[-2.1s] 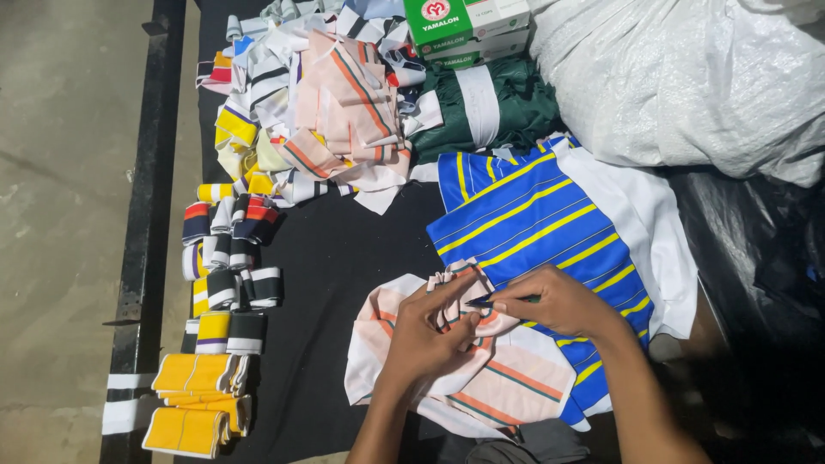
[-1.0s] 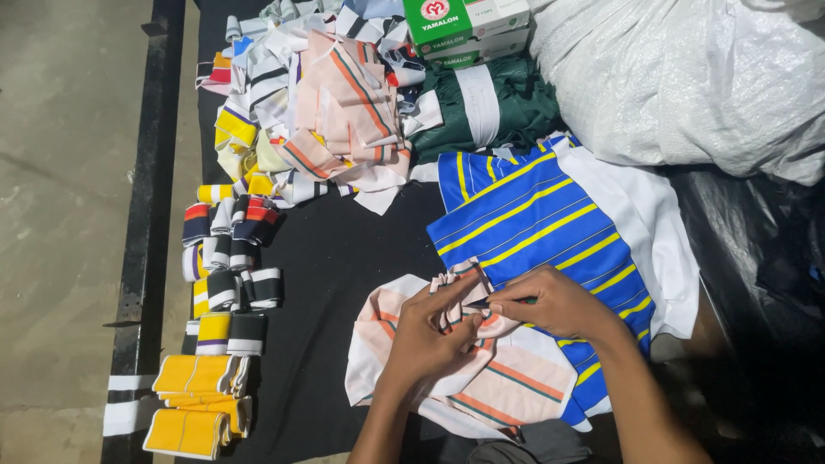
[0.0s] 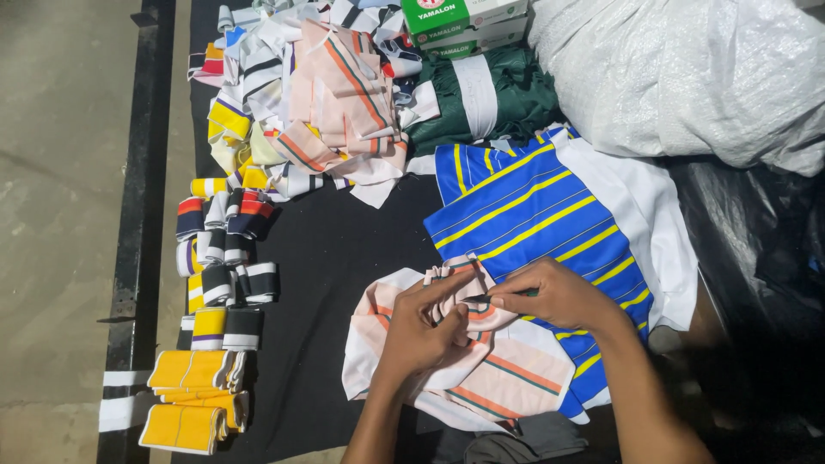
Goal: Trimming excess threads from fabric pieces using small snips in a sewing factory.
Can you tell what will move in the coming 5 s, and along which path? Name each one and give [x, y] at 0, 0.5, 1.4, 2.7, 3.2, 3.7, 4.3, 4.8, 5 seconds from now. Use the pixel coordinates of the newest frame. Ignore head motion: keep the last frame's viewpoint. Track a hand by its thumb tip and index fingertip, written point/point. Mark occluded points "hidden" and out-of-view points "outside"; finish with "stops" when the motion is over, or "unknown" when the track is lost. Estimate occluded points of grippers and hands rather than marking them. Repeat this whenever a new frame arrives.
red-handled thread snips: [490, 298] [491, 301] [491, 302] [491, 298] [492, 298] [505, 285] [508, 277] [520, 265] [518, 260]
left hand: [461, 309]/[475, 274] [469, 305]/[477, 266] [471, 309]/[475, 265] [475, 312]/[477, 263] [475, 311]/[474, 263] [458, 296]/[468, 265] [477, 309]/[493, 300] [447, 287]/[440, 248] [428, 293]/[447, 250]
right hand: [494, 298]/[481, 298] [493, 302]/[479, 303] [493, 303]/[477, 304] [491, 298]/[477, 299] [494, 297]/[479, 298] [512, 286]/[492, 287] [487, 300]/[488, 290] [502, 277]/[499, 272] [500, 275]/[495, 269]

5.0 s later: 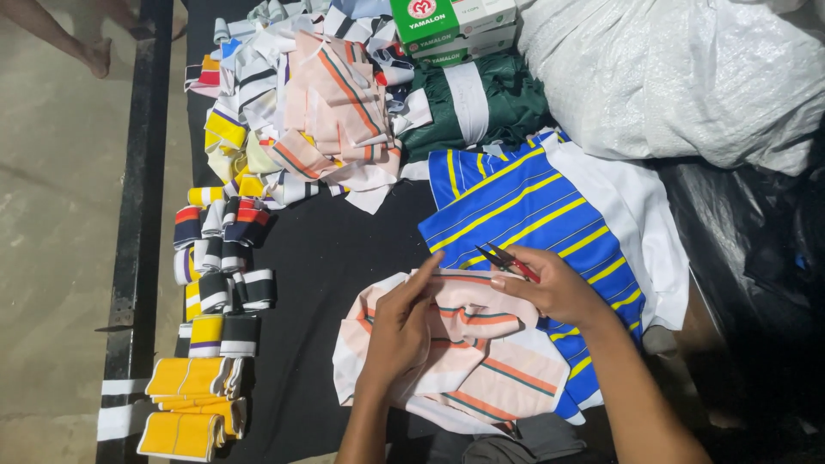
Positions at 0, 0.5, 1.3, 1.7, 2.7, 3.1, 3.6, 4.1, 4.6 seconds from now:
red-handled thread snips: [509, 263] [510, 259] [502, 262] [510, 256] [487, 292] stops
left hand: [421, 298]/[439, 255] [419, 298]/[445, 252] [448, 299]/[456, 277] [457, 305]/[460, 289] [460, 305]/[459, 286] [456, 299]/[452, 283] [460, 304]/[458, 286] stops
right hand: [492, 279]/[487, 273] [497, 279]/[491, 273] [490, 277]/[482, 273] [499, 272]/[492, 268] [491, 295]/[475, 296] [490, 296]/[475, 296] [488, 297]/[473, 296] stops

